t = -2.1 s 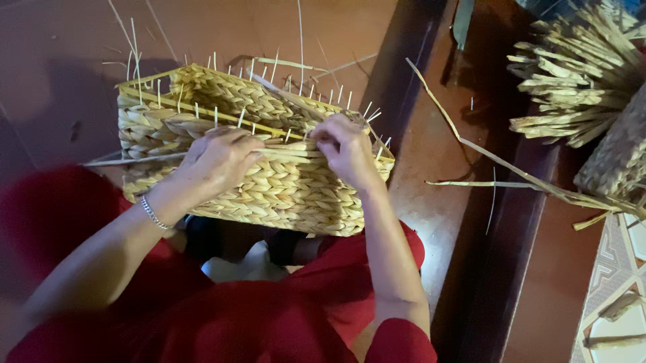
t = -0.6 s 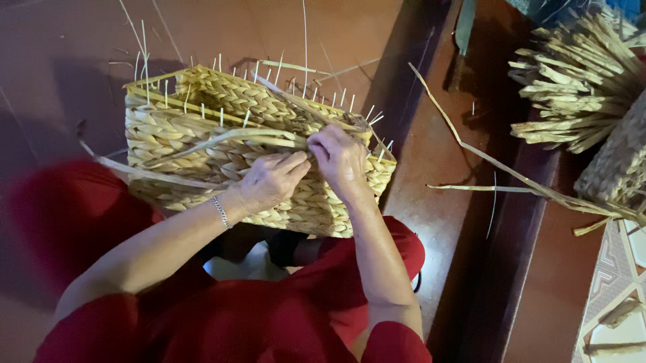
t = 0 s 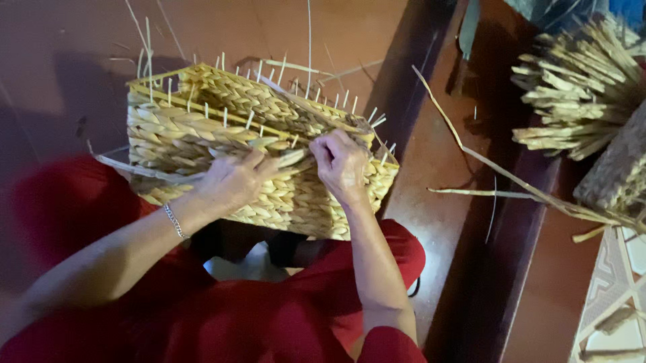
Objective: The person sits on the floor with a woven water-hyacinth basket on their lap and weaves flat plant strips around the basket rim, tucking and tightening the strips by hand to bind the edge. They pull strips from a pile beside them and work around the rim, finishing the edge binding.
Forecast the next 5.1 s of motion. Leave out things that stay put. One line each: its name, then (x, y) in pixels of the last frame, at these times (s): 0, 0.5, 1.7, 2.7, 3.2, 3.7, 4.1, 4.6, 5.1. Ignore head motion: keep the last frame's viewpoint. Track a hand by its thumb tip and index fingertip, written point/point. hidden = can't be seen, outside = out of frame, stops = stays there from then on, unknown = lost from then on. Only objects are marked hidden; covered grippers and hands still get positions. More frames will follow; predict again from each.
long pale plant strip: (194, 178) (225, 175) (190, 83) (194, 137) (154, 142) (196, 149) (230, 150) (182, 152) (201, 163)
short plant strip: (283, 159) (256, 144) (212, 152) (245, 198) (243, 196) (246, 172) (217, 133) (295, 119) (303, 128)
left hand: (268, 171)/(270, 161) (243, 142)/(229, 137) (297, 148)/(301, 131) (260, 160)/(264, 151) (242, 153)/(231, 136) (220, 186)/(231, 161) (208, 147)/(213, 141) (278, 159)/(285, 148) (273, 167)/(288, 157)
right hand: (315, 143)/(319, 145) (315, 139)/(316, 134) (316, 148)/(312, 136) (305, 143)/(308, 142) (303, 137)/(317, 130) (307, 138)/(307, 130) (300, 164)/(290, 143) (298, 175)/(297, 160) (308, 176)/(298, 146)

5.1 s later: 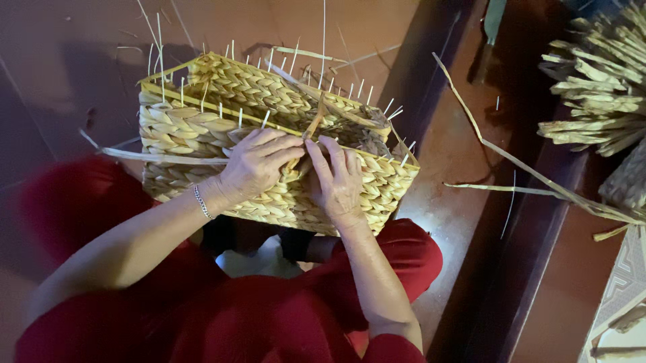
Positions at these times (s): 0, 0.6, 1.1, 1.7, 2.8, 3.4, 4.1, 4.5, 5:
short plant strip: (316, 119) (314, 131) (305, 149) (291, 133) hidden hidden hidden hidden hidden
left hand: (284, 160)/(300, 150) (295, 113)/(302, 116) (303, 150)/(310, 157) (301, 117)/(287, 118) (274, 129)/(267, 132) (263, 131)/(265, 133) (260, 132)/(253, 133) (254, 137)/(257, 129) (242, 112)/(239, 112)
right hand: (320, 169)/(311, 139) (304, 177)/(306, 144) (303, 182)/(301, 151) (326, 177)/(341, 153) (347, 152)/(347, 149) (360, 162)/(360, 158) (338, 154)/(337, 152) (347, 152)/(347, 150) (349, 146)/(348, 141)

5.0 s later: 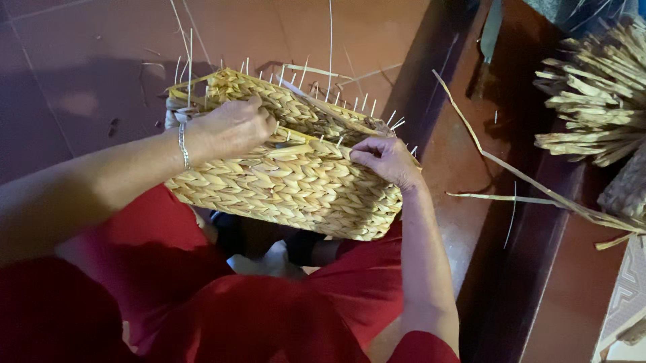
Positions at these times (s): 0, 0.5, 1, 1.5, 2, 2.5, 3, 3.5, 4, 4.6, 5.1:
woven water-hyacinth basket: (286, 158) (287, 156) (297, 155) (283, 151) (269, 159) (268, 159) (267, 158) (305, 162) (305, 162) (304, 156) (304, 155)
long pale plant strip: (268, 154) (247, 156) (238, 156) (236, 191) (236, 191) (236, 191) (236, 191) (236, 191) (258, 187) hidden hidden
long wide plant strip: hidden hidden hidden hidden hidden (561, 156) (536, 143) (460, 108) (137, 209) (170, 200) (169, 195)
left hand: (254, 123)/(251, 123) (293, 152)/(289, 151) (222, 145)/(216, 150) (196, 122)/(187, 119) (203, 163)/(192, 174) unknown
right hand: (353, 156)/(353, 151) (358, 152)/(357, 148) (363, 145)/(364, 137) (415, 165)/(414, 162) (442, 144)/(438, 140) (545, 147)/(531, 147) (480, 136)/(472, 141) (332, 195)/(330, 191) (294, 185)/(295, 183) (321, 164)/(310, 151) (320, 175)/(319, 158)

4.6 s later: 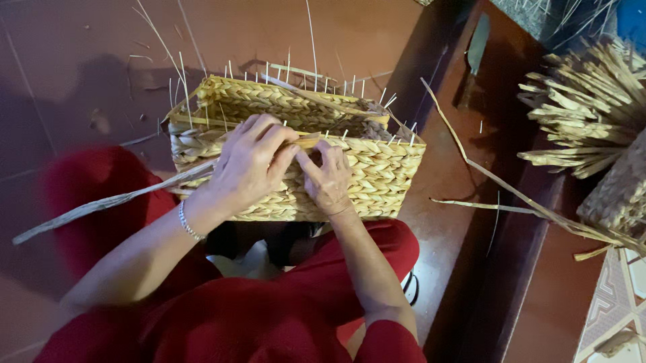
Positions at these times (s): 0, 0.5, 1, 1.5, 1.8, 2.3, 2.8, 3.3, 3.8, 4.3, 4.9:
long pale plant strip: hidden hidden hidden hidden hidden (148, 170) (157, 151) (155, 171) (159, 177) (171, 175) (175, 196)
long wide plant strip: (151, 189) (151, 185) (151, 188) (143, 202) (127, 219) (118, 222) (184, 231) (171, 231) (157, 209) (179, 183) (176, 165)
left hand: (294, 151)/(291, 139) (308, 147)/(304, 142) (303, 141)/(305, 134) (292, 143)/(304, 128) (304, 154)/(301, 142) (285, 145)/(275, 127) (248, 151)/(254, 139) (241, 148)/(239, 139) (249, 185)/(258, 161) (280, 176)/(290, 153) (292, 141)/(291, 135)
right hand: (310, 164)/(300, 150) (309, 175)/(309, 157) (317, 151)/(314, 143) (318, 140)/(316, 132) (315, 135)/(316, 125) (306, 143)/(304, 137) (302, 139)/(304, 138) (302, 134)/(308, 132) (310, 144)/(293, 133) (307, 146)/(302, 133) (304, 138)/(303, 130)

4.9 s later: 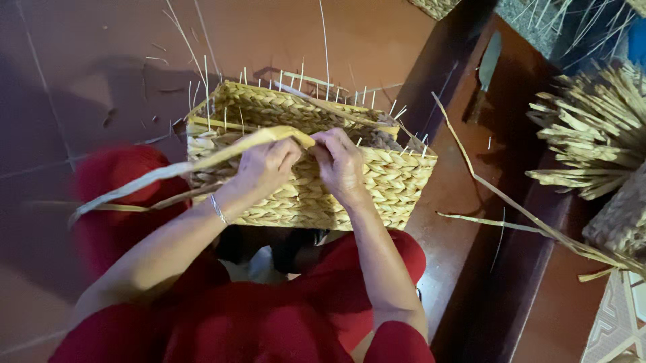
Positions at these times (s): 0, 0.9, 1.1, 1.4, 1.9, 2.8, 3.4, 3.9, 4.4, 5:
long pale plant strip: (182, 198) (123, 207) (123, 207) (209, 195) (120, 207) (118, 208) (160, 211) (166, 210) (168, 210) (114, 220)
long wide plant strip: (187, 167) (173, 162) (163, 181) (136, 185) (154, 180) (163, 177) (164, 190) (171, 191) (167, 187) (143, 183)
left hand: (303, 150)/(302, 144) (261, 145)/(273, 123) (249, 158)/(257, 148) (245, 149)/(247, 150) (246, 159)/(249, 140) (255, 146)/(257, 139) (289, 166)/(291, 146) (298, 158)/(292, 143) (278, 150)/(282, 136) (245, 166)/(236, 162)
right hand: (314, 147)/(314, 139) (303, 145)/(303, 137) (305, 142)/(305, 139) (302, 136)/(304, 134) (301, 149)/(294, 137) (299, 149)/(294, 140) (302, 149)/(294, 140) (299, 152)/(295, 143) (301, 151)/(301, 134) (305, 136)/(308, 138)

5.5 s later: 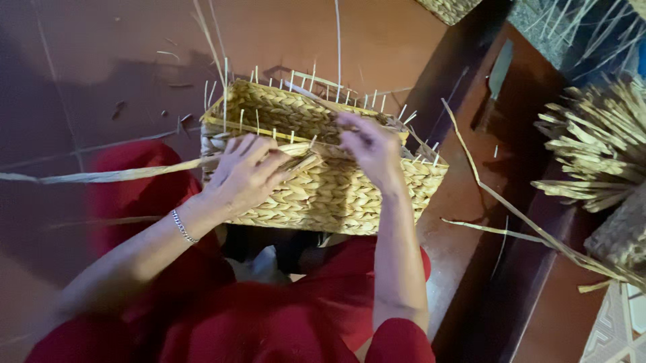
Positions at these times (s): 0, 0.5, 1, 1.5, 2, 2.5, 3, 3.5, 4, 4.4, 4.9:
long pale plant strip: (136, 219) (130, 223) (107, 224) (107, 224) (107, 224) (107, 224) (174, 208) (180, 101) (214, 152) (178, 141) (179, 162)
long wide plant strip: (151, 171) (168, 171) (172, 167) (178, 164) (186, 162) (177, 162) (163, 163) (182, 160) (168, 183) (172, 185) (160, 186)
left hand: (284, 176)/(284, 158) (290, 166)/(293, 155) (316, 152)/(313, 153) (323, 158)/(322, 150) (325, 156)/(326, 152) (309, 142)/(307, 129) (268, 169)/(266, 160) (293, 176)/(302, 158) (293, 159)/(298, 151) (283, 168)/(295, 149) (267, 156)/(269, 146)
right hand: (348, 136)/(345, 122) (389, 163)/(393, 155) (372, 162)/(375, 156) (366, 161)/(372, 149) (366, 162)/(371, 151) (367, 161)/(373, 150) (309, 158)/(302, 134) (308, 145)/(310, 133) (307, 143)/(305, 132) (304, 150)/(300, 138) (302, 140)/(303, 136)

